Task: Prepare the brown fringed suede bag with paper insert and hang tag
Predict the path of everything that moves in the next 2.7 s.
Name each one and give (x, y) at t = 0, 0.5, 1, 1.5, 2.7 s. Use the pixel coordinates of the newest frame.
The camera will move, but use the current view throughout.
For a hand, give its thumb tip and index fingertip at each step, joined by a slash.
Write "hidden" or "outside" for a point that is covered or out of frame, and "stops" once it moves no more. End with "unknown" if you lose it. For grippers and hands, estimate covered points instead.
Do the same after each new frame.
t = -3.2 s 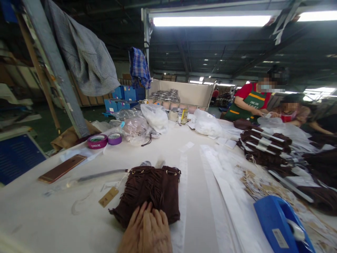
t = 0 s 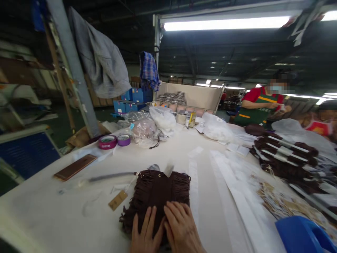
left hand: (163, 233)/(165, 218) (123, 224)/(126, 208) (128, 217)/(132, 212) (129, 215)/(134, 209) (160, 223)/(166, 206)
right hand: (171, 214)/(167, 203) (168, 227)/(164, 216) (168, 232)/(164, 222) (167, 237)/(162, 224) (176, 231)/(177, 215)

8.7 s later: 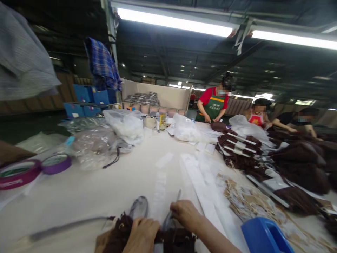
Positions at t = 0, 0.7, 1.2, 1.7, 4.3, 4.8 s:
brown fringed suede bag: (150, 240) outside outside outside hidden hidden
plastic-wrapped shoulder strap: (170, 216) (178, 186) (184, 187) (177, 159) (161, 207) (161, 207)
left hand: outside/(157, 242) outside/(158, 243) outside/(159, 241) outside/(160, 233) unknown
right hand: (173, 216)/(172, 217) (206, 196)/(210, 188) (224, 191)/(226, 181) (275, 155)/(275, 142) unknown

